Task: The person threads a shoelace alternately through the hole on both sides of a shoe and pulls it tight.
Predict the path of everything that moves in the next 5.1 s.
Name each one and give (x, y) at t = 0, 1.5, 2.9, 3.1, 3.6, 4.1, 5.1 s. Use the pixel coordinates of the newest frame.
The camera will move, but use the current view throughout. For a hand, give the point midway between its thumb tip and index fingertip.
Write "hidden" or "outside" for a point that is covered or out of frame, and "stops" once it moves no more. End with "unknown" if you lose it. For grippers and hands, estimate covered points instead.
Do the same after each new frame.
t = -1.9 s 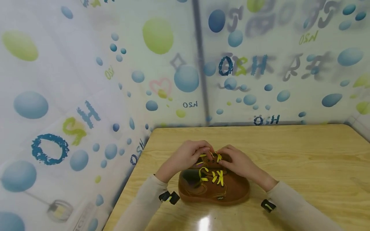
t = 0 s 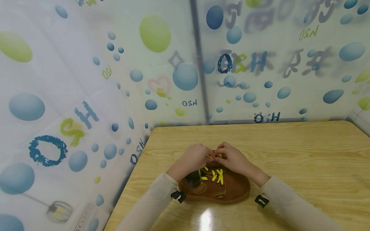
yellow shoelace: (211, 157) (204, 154) (202, 153) (201, 151) (202, 156) (200, 156) (209, 156)
left hand: (211, 160) (193, 148) (179, 139) (188, 140) (193, 142) (192, 156) (198, 151)

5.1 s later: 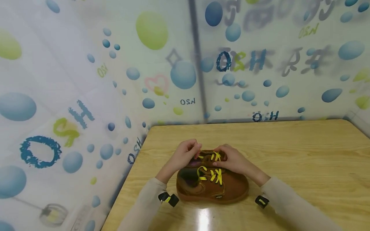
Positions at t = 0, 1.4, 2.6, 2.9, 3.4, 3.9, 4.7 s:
left hand: (197, 150) (195, 145) (201, 149) (203, 148) (209, 148) unknown
right hand: (210, 157) (210, 157) (209, 152) (209, 152) (208, 150) stops

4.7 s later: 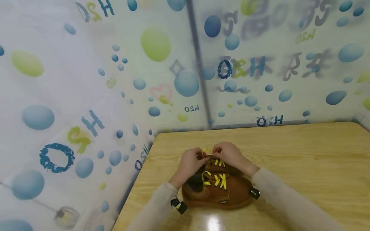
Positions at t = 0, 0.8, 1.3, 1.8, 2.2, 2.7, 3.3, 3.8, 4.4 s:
left hand: (203, 157) (206, 159) (205, 160) (177, 159) (209, 158) (205, 162) (193, 163) (202, 155) (202, 153)

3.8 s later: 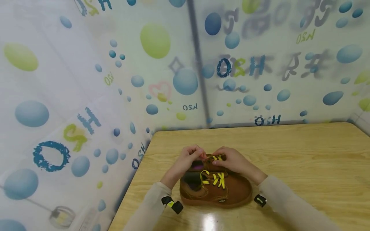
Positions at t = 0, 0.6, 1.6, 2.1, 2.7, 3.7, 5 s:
yellow shoelace: (213, 158) (211, 157) (207, 159) (208, 159) (209, 161) (206, 165) (203, 160)
left hand: (201, 154) (201, 152) (196, 165) (200, 166) (209, 161) (200, 165) (196, 158)

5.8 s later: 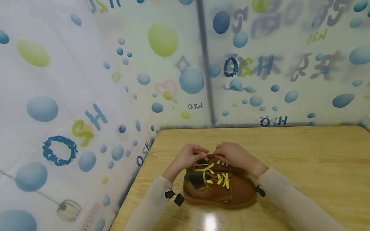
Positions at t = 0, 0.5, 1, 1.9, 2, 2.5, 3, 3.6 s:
left hand: (204, 153) (207, 157) (204, 157) (206, 159) (206, 159) (209, 158) (212, 155) unknown

